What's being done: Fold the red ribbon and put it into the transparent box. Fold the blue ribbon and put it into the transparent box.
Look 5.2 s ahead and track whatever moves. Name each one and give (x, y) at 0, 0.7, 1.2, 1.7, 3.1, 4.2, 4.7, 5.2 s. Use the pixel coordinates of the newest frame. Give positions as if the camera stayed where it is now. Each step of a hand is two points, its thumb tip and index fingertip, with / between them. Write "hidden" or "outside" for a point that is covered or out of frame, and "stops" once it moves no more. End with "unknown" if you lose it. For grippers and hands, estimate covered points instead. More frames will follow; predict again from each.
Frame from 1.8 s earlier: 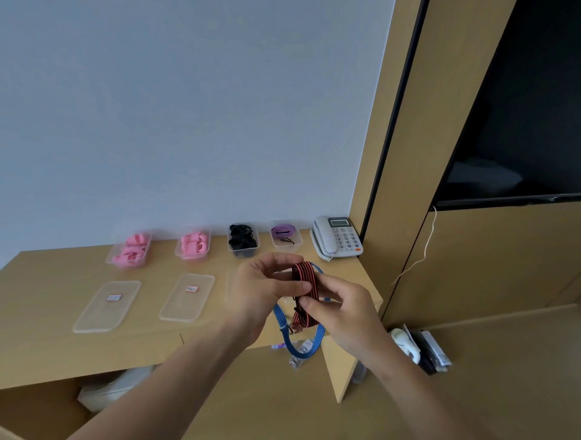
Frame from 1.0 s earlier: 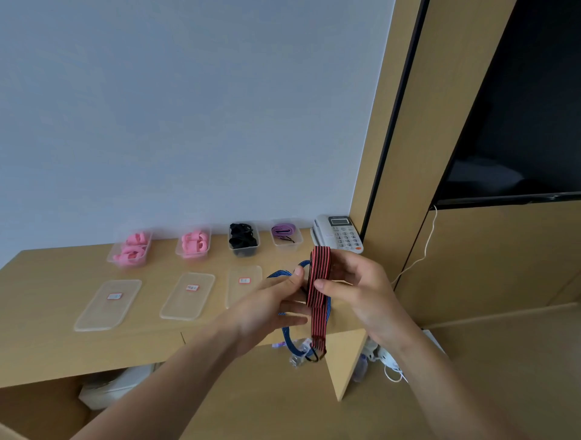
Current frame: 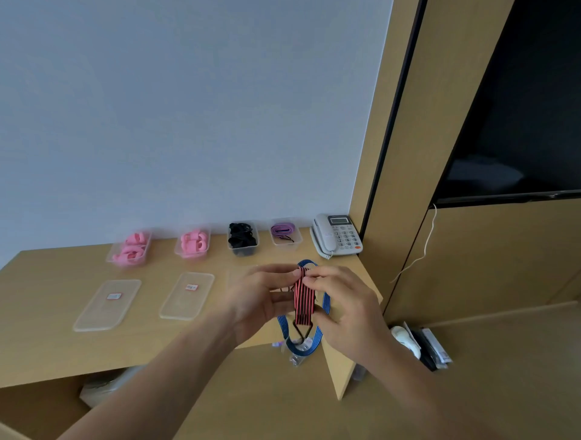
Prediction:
red and black striped ribbon: (303, 298) (269, 296) (235, 299) (256, 251) (281, 231) (284, 235) stops
blue and black striped ribbon: (302, 351) (302, 351) (302, 351) (302, 351) (302, 351) (308, 375) (284, 351) (249, 373)
left hand: (303, 277)/(310, 274) (268, 297)/(263, 267) (238, 306)/(229, 289) (257, 257)/(255, 247) (275, 243)/(274, 243) (276, 277)/(277, 274) (257, 263)/(264, 260) (224, 272)/(232, 265)
right hand: (316, 301)/(309, 279) (275, 310)/(269, 303) (252, 301)/(250, 288) (274, 261)/(270, 245) (287, 234)/(289, 230) (304, 263)/(303, 264) (304, 266)/(298, 266) (269, 321)/(271, 320)

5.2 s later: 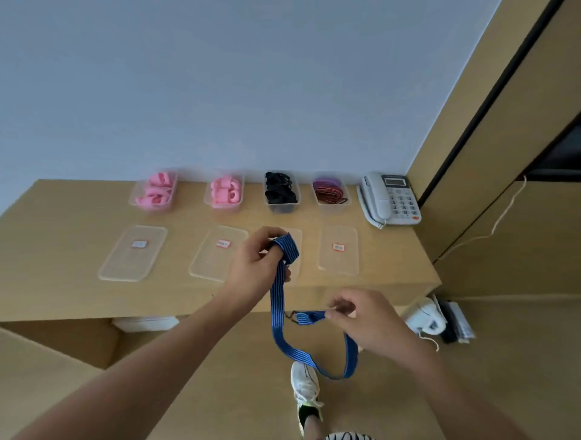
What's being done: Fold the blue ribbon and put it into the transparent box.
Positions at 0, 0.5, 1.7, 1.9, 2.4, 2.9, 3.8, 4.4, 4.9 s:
blue and black striped ribbon: (284, 345) (278, 319) (374, 285) (381, 289) (368, 286) (371, 286) (380, 295) (372, 299) (372, 281)
left hand: (275, 246)/(288, 240) (309, 280)/(319, 283) (443, 269)/(434, 290) (442, 256)/(467, 282) (436, 261)/(454, 267) (429, 266)/(435, 264) (428, 256)/(452, 309) (434, 282)/(442, 284) (433, 272)/(453, 260)
right hand: (326, 312)/(327, 308) (326, 295)/(328, 255) (459, 252)/(473, 238) (471, 263)/(476, 247) (468, 282)/(450, 257) (453, 271)/(464, 254) (469, 280)/(472, 262) (466, 303)/(461, 299) (441, 293)/(446, 269)

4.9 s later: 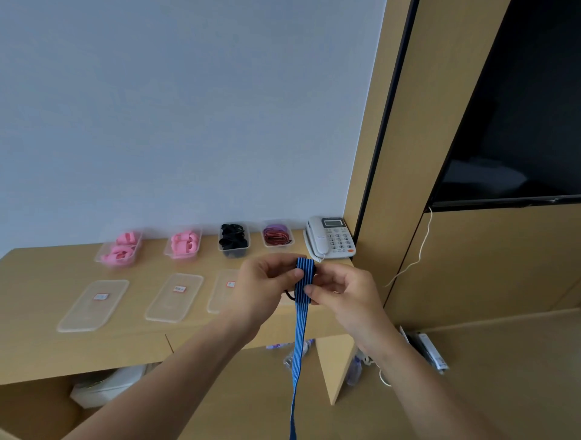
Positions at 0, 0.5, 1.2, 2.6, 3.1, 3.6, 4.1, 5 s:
blue and black striped ribbon: (302, 304) (308, 303) (308, 307) (302, 297) (303, 294) (294, 295) (309, 278) (302, 297)
left hand: (297, 272)/(308, 262) (291, 252)/(312, 284) (297, 258)/(312, 294) (300, 263)/(305, 259) (304, 270)/(303, 266) (297, 266)/(301, 257) (289, 237)/(315, 274) (301, 262)/(312, 265)
right hand: (305, 287)/(304, 269) (311, 278)/(311, 264) (316, 279)/(313, 262) (309, 282)/(310, 263) (301, 285)/(307, 294) (298, 284)/(295, 269) (313, 259)/(316, 237) (319, 275)/(307, 264)

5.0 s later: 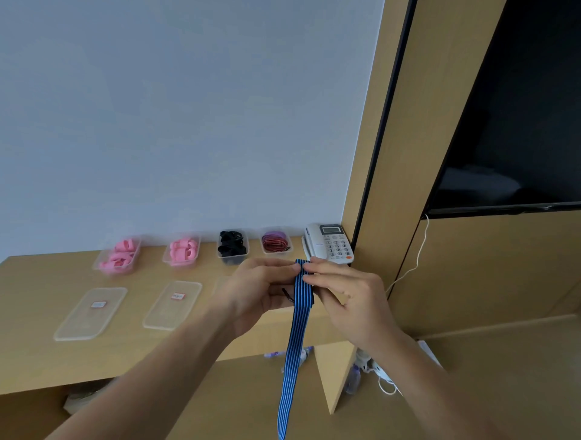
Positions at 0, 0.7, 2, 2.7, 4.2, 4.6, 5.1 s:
blue and black striped ribbon: (302, 304) (302, 287) (293, 292) (291, 285) (293, 303) (289, 292) (290, 284)
left hand: (301, 269)/(311, 271) (295, 259)/(308, 251) (290, 266)/(301, 264) (289, 264)/(286, 248) (291, 277)/(304, 287) (285, 268)/(298, 269) (286, 269)/(292, 262)
right hand: (318, 282)/(307, 271) (301, 283)/(302, 264) (306, 279)/(296, 264) (281, 283)/(285, 285) (300, 292)/(295, 276) (301, 285)/(299, 263) (276, 295)/(282, 288)

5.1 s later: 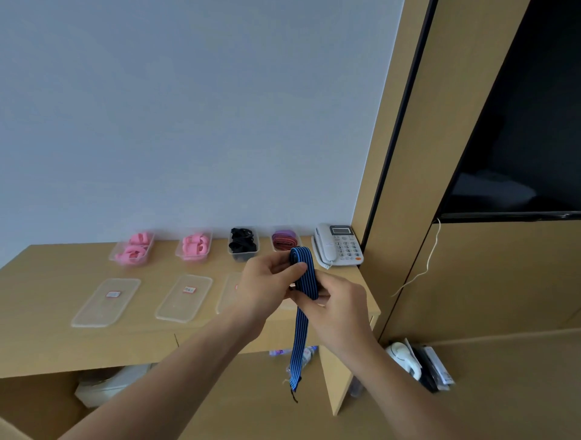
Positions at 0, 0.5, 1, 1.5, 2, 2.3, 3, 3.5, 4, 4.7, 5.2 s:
blue and black striped ribbon: (304, 279) (299, 282) (316, 292) (306, 303) (303, 283) (307, 284) (309, 286) (316, 293) (309, 299) (305, 285) (276, 299)
left hand: (301, 265)/(307, 258) (298, 261)/(310, 253) (302, 260)/(319, 299) (305, 284)/(315, 287) (297, 275)/(304, 260) (302, 274)/(306, 261) (308, 271)/(310, 251) (302, 259)/(321, 294) (306, 281)/(317, 279) (288, 260)/(309, 297) (272, 275)/(283, 290)
right hand: (291, 289)/(296, 283) (298, 288)/(299, 271) (314, 288)/(322, 261) (319, 298)/(311, 277) (303, 296)/(302, 277) (292, 295)/(295, 278) (309, 294)/(304, 279) (315, 296)/(319, 267) (320, 293)/(311, 274) (304, 287)/(305, 274) (272, 311)/(275, 281)

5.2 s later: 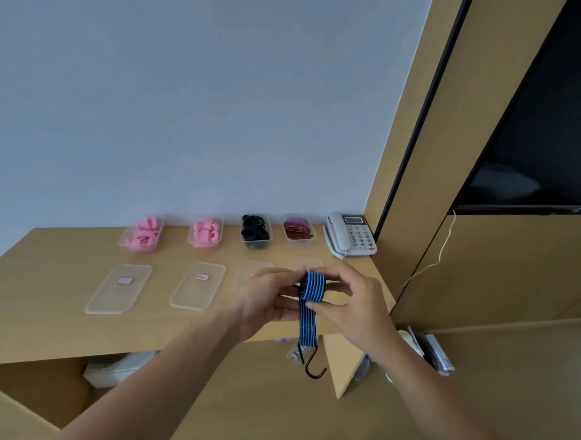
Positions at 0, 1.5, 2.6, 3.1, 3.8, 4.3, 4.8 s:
blue and black striped ribbon: (311, 293) (265, 261) (296, 227) (303, 231) stops
left hand: (307, 268)/(316, 283) (266, 256)/(254, 247) (290, 239)/(288, 232) (301, 239)/(300, 225) (299, 241)/(298, 233) (300, 236)/(298, 229) (301, 235)/(294, 222)
right hand: (307, 305)/(311, 274) (267, 276)/(272, 261) (301, 231)/(301, 225) (310, 239)/(310, 228) (312, 233)/(310, 229) (308, 237)/(307, 237) (311, 233)/(314, 230)

